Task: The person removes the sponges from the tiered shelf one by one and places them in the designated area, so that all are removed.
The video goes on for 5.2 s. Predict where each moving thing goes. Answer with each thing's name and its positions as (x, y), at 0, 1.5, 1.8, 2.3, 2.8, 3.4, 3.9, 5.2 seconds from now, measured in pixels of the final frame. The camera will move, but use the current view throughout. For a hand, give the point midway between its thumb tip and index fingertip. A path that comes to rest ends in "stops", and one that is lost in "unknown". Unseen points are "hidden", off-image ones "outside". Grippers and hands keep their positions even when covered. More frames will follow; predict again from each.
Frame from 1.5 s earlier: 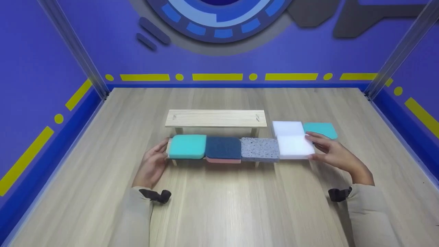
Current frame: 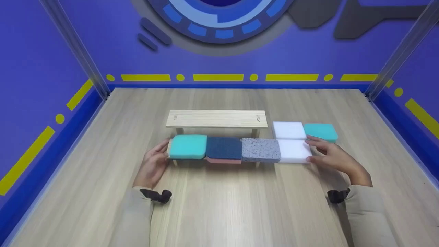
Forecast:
gray speckled sponge: (261, 150) (261, 150) (261, 150) (261, 150) (261, 150) (261, 149) (261, 150) (270, 148)
right hand: (309, 152) (293, 141) (285, 142) (273, 149) (267, 151) (266, 152) (266, 152) (275, 151)

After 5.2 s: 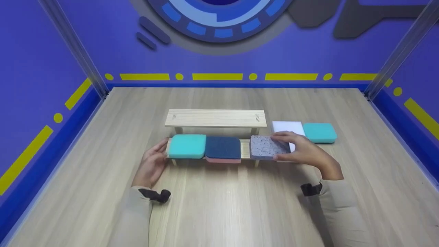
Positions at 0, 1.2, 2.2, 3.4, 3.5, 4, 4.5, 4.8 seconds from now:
gray speckled sponge: (270, 148) (284, 148) (302, 146) (323, 148) (325, 149) (333, 149) stops
right hand: (275, 151) (290, 150) (306, 148) (328, 150) (330, 150) (337, 151) stops

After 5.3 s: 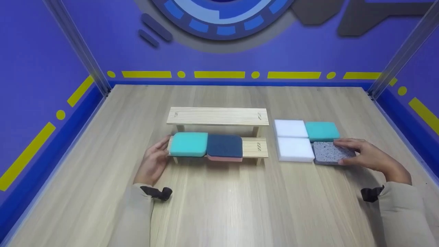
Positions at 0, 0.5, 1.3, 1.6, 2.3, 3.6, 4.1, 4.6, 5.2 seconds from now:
right hand: (337, 154) (336, 155) (335, 153) (335, 150) (317, 139) (262, 142) (246, 148) (238, 152) (233, 153)

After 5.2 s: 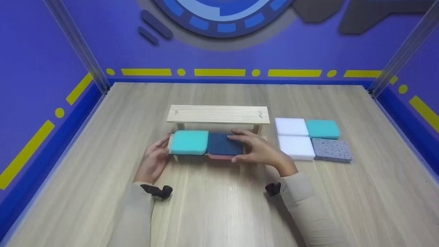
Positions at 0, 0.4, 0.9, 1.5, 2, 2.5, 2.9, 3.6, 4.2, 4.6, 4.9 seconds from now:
navy and pink sponge: (225, 145) (225, 146) (225, 145) (230, 146) (236, 148) (245, 151) (254, 155) (266, 158) (278, 159) (286, 162) (293, 163)
right hand: (233, 151) (233, 151) (233, 151) (237, 151) (243, 153) (253, 155) (262, 159) (275, 162) (286, 162) (294, 163) (298, 165)

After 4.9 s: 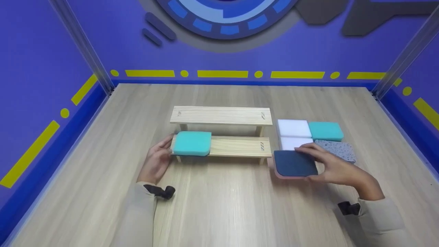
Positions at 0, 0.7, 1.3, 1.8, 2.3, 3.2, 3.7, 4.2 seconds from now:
right hand: (301, 166) (307, 170) (309, 171) (309, 172) (309, 172) (300, 157) (283, 149) (262, 146)

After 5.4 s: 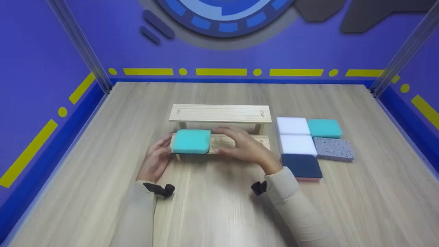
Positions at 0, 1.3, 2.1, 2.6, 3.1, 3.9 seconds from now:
turquoise sponge: (191, 141) (191, 141) (195, 145) (201, 146) (215, 146) (245, 143)
right hand: (218, 144) (202, 145) (206, 148) (212, 149) (226, 150) (257, 148)

